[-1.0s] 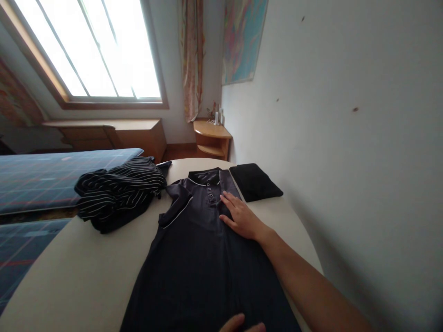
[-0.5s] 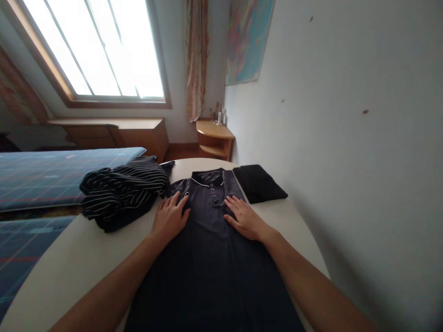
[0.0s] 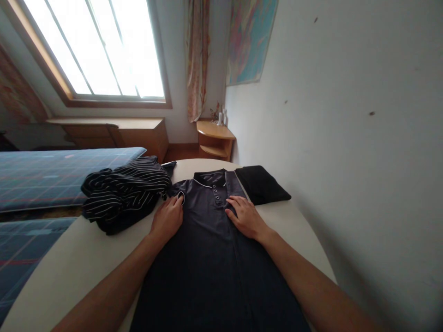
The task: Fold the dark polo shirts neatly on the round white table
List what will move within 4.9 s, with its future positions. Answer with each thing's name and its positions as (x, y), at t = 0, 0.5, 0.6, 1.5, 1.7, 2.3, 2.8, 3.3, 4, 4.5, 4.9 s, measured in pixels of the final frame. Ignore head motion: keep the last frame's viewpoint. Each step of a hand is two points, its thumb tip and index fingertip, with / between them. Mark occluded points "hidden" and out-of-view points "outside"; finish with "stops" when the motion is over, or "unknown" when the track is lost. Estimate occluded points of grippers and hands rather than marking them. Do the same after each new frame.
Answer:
navy polo shirt with white trim: (213, 255) (211, 254) (211, 253) (202, 242) (201, 241) (203, 241) (205, 246) (203, 241) stops
left hand: (180, 206)/(184, 197) (183, 203)/(187, 195) (183, 201)/(186, 194) (157, 183)/(165, 164) (161, 185)/(171, 167) (192, 204)/(205, 192) (164, 218)/(174, 207) (167, 215)/(174, 212) (159, 215)/(168, 212) (160, 215)/(170, 211) (166, 212)/(171, 204)
right hand: (227, 209)/(227, 199) (228, 204)/(233, 196) (226, 201)/(231, 196) (185, 191)/(185, 185) (186, 187)/(184, 184) (187, 180)/(190, 184) (192, 185)/(194, 181) (183, 178)/(186, 183) (183, 177)/(184, 169) (194, 181)/(195, 178) (195, 184)/(203, 177)

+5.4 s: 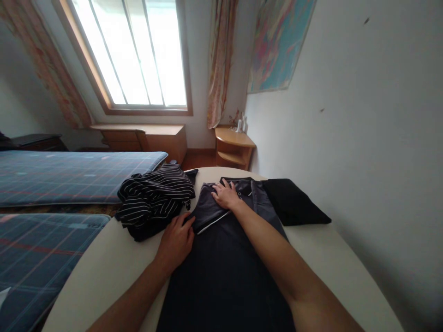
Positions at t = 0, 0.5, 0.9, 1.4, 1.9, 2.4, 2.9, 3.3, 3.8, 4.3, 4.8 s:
left hand: (191, 227)/(197, 218) (191, 227)/(197, 219) (191, 227)/(196, 219) (188, 224)/(191, 217) (183, 221)/(185, 222) (183, 222)/(185, 223) (183, 222)/(185, 222) (182, 222)/(185, 223) (183, 222)/(185, 222) (183, 222)/(185, 222) (184, 219)/(189, 213)
right hand: (212, 192)/(213, 186) (211, 184)/(211, 184) (212, 186)/(210, 186) (208, 189)/(212, 189) (204, 198)/(213, 187) (218, 181)/(224, 178) (226, 182)/(222, 180) (225, 178)/(224, 176) (223, 182)/(221, 180) (207, 197)/(218, 189) (196, 205)/(195, 195)

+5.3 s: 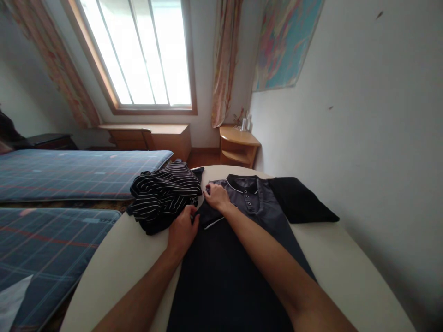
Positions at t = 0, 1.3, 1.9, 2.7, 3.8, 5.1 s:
navy polo shirt with white trim: (233, 254) (257, 261) (256, 259) (249, 253) (245, 254) (245, 249)
left hand: (197, 215)/(197, 212) (247, 235)/(252, 233) (247, 250)/(239, 225) (239, 251)/(232, 224) (211, 254)/(209, 240) (201, 269)/(206, 272)
right hand: (204, 191)/(207, 188) (238, 190)/(232, 182) (232, 201)/(234, 193) (236, 196)/(244, 188) (237, 203)/(232, 196) (239, 204)/(230, 198)

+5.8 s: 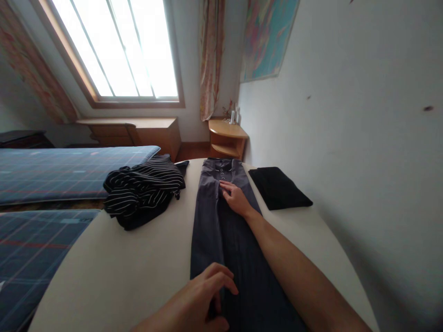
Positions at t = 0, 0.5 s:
left hand: (215, 325)/(235, 296) (216, 296)/(232, 290)

